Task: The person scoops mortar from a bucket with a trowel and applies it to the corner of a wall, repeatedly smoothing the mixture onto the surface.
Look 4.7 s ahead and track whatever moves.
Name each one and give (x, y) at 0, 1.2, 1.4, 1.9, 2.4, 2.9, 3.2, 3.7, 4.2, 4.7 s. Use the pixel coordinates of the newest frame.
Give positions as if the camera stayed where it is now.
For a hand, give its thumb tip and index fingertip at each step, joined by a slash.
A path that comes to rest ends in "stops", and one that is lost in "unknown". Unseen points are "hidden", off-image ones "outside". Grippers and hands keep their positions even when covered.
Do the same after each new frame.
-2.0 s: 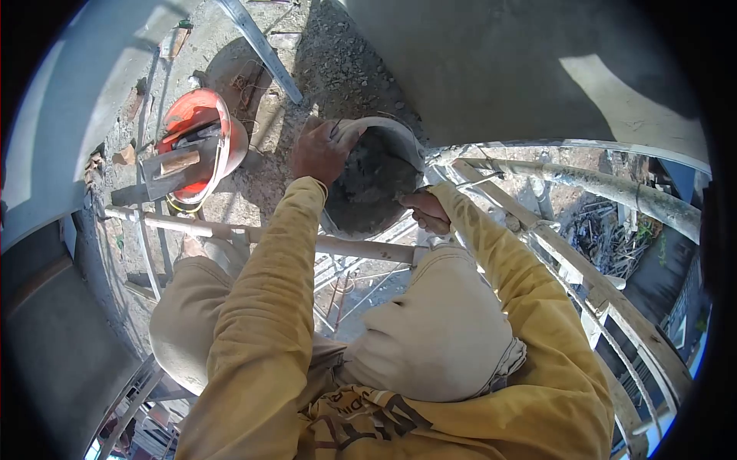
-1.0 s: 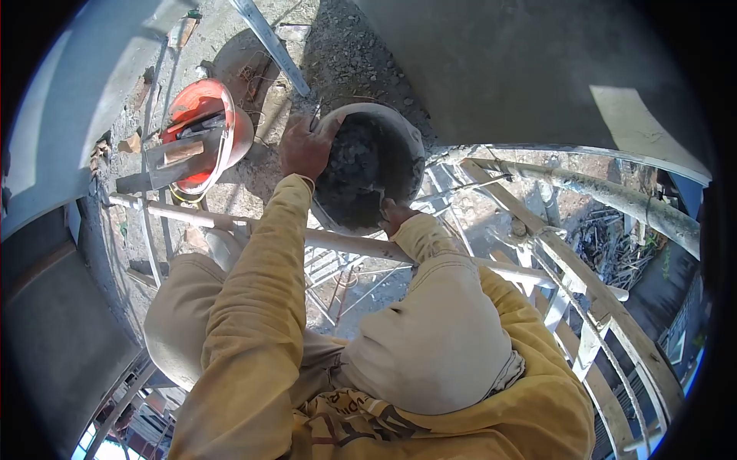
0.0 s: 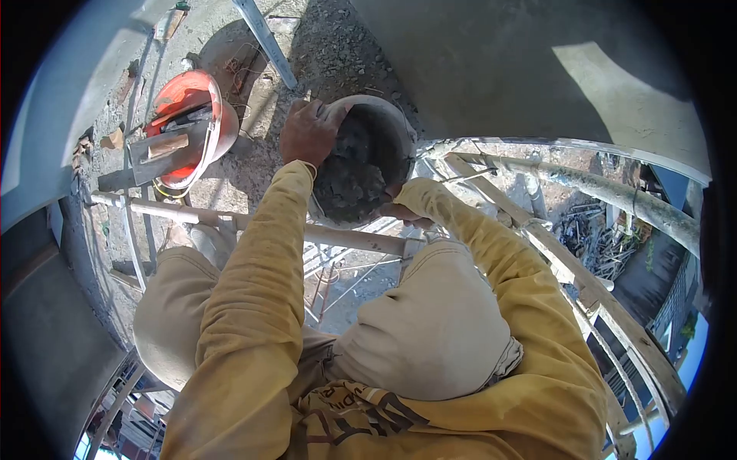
metal trowel with wooden handle: (374, 191) (412, 166) (382, 194) (369, 186) (388, 178) (359, 181) (410, 179) (488, 203) (478, 165) (483, 160)
left hand: (346, 109)/(323, 112) (361, 109)/(338, 113) (360, 110)/(336, 111) (346, 104)/(320, 109) (349, 103)/(322, 108) (339, 105)/(313, 116) (340, 100)/(311, 109) stops
right hand: (384, 208)/(400, 213) (410, 200)/(419, 206) (379, 214)/(390, 208) (377, 213)/(382, 197) (419, 188)/(407, 174) (388, 198)/(379, 183) (437, 208)/(435, 189) (497, 240)/(505, 225) (481, 197)/(486, 188) (476, 185)/(476, 178)

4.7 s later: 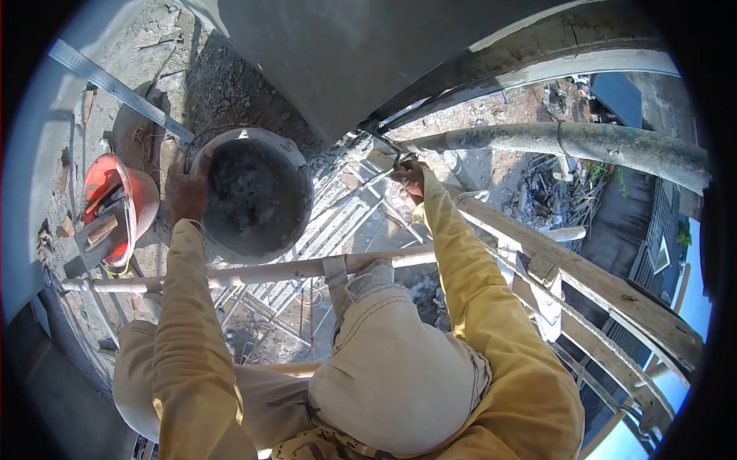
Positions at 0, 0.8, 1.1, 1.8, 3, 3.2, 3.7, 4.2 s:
metal trowel with wooden handle: (391, 149) (396, 151) (396, 152) (399, 156) (392, 158) (395, 157) (400, 156) (414, 177)
right hand: (390, 179)/(390, 170) (396, 169)/(395, 171) (394, 170)/(393, 176) (399, 178)/(396, 183) (376, 176)/(380, 176) (380, 175)/(384, 175) (399, 180)/(396, 182) (409, 217)/(413, 210)

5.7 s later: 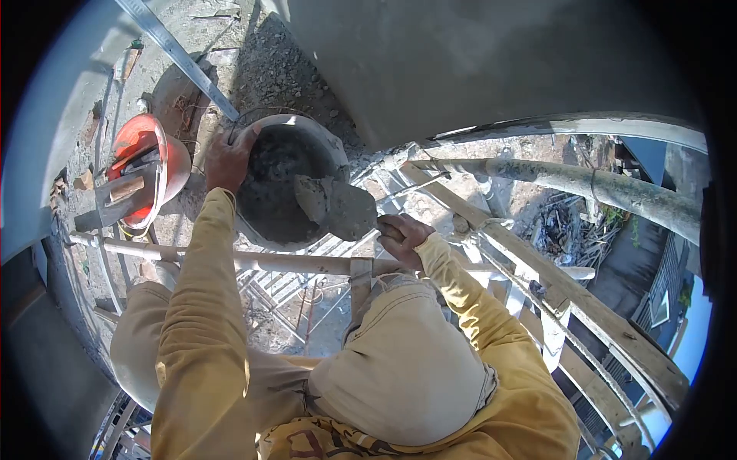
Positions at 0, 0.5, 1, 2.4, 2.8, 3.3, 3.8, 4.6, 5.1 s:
metal trowel with wooden handle: (355, 215) (414, 178) (422, 165) (439, 168) (452, 177) (421, 169) (431, 168) (455, 185) (355, 209)
left hand: (257, 130)/(237, 138) (259, 129)/(237, 134) (247, 139)/(246, 125) (263, 128)/(240, 137) (261, 128)/(240, 135) (264, 129)/(241, 136) (268, 128)/(246, 140) (260, 127)/(239, 135) (265, 128)/(244, 142)
right hand: (384, 242)/(384, 221) (423, 217)/(428, 206) (413, 189)/(416, 186) (438, 180)/(436, 187) (453, 199)/(450, 203) (407, 184)/(408, 187) (418, 182)/(417, 186) (453, 213)/(448, 216) (390, 245)/(390, 223)

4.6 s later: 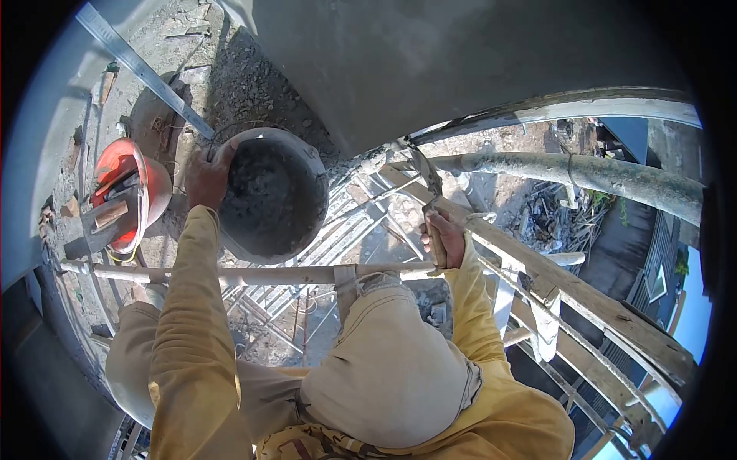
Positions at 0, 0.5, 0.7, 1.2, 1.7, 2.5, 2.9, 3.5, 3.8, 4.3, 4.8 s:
metal trowel with wooden handle: (431, 184) (333, 217) (303, 209) (266, 222) (378, 215) (404, 166) (401, 190) (310, 203) (291, 218) (268, 222) (349, 220)
left hand: (233, 144)/(213, 154) (237, 146)/(219, 160) (237, 148)/(217, 158) (233, 146)/(215, 158) (227, 148)/(212, 150) (232, 145)/(214, 160) (233, 146)/(213, 162) (241, 146)/(221, 158) (233, 146)/(214, 155) (232, 143)/(214, 155) (205, 157)/(206, 145)
right hand: (431, 212)/(427, 216) (370, 250)/(368, 228) (339, 225)/(332, 211) (301, 230)/(292, 218) (410, 246)/(407, 227) (399, 185)/(398, 189) (409, 219)/(412, 212) (337, 222)/(332, 202) (325, 221)/(312, 207) (301, 232)/(292, 216) (381, 251)/(379, 229)

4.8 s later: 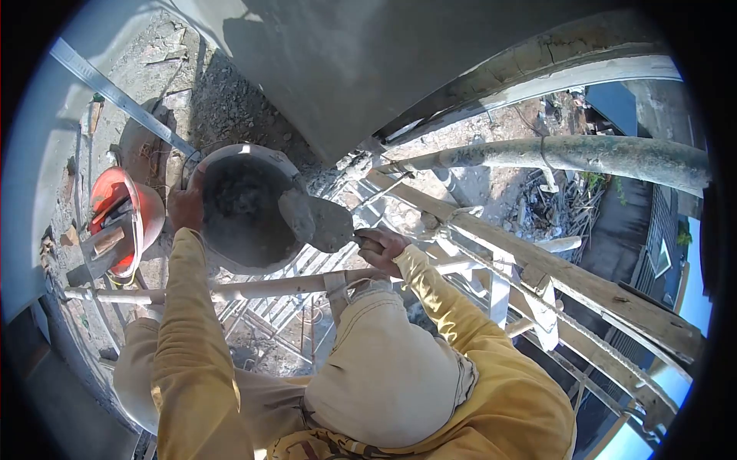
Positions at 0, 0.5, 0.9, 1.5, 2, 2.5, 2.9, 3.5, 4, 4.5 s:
metal trowel with wooden handle: (332, 228) (399, 181) (408, 169) (419, 180) (406, 177) (390, 222) (267, 216) (247, 228) (371, 226) (409, 172)
left hand: (191, 180)/(191, 168) (203, 170)/(191, 184) (203, 165)/(193, 184) (205, 166)/(191, 179) (211, 162)/(193, 178) (204, 167)/(192, 184) (205, 170)/(195, 184) (207, 170)/(198, 184) (199, 178)/(202, 163) (204, 172)/(194, 183)
right hand: (365, 255)/(362, 234) (408, 220)/(409, 205) (418, 182)/(412, 186) (429, 199)/(422, 204) (410, 200)/(403, 200) (399, 267)/(404, 247) (304, 224)/(292, 209) (278, 248)/(272, 225) (397, 268)/(398, 242) (418, 194)/(414, 196)

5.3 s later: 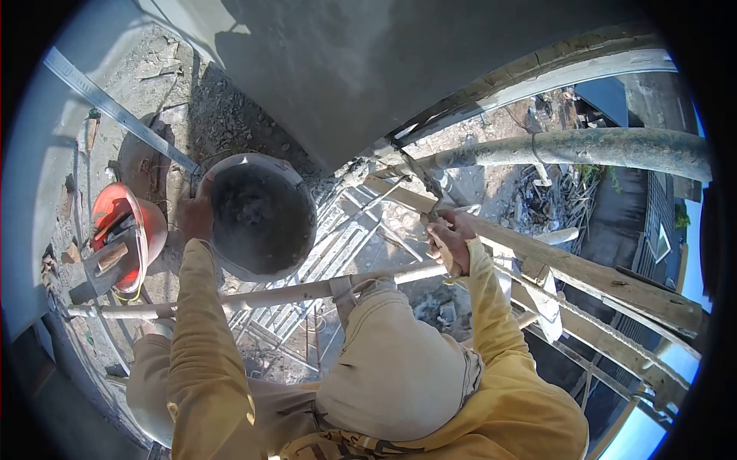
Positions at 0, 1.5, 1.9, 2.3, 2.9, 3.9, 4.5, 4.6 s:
metal trowel with wooden handle: (431, 191) (411, 205) (293, 214) (267, 248) (259, 229) (431, 171) (443, 181) (446, 187)
right hand: (431, 222)/(428, 219) (417, 257)/(423, 239) (323, 229)/(317, 214) (297, 239)/(291, 230) (299, 243)/(290, 223) (441, 205)/(439, 198) (451, 213)/(441, 215) (452, 226)/(444, 222)

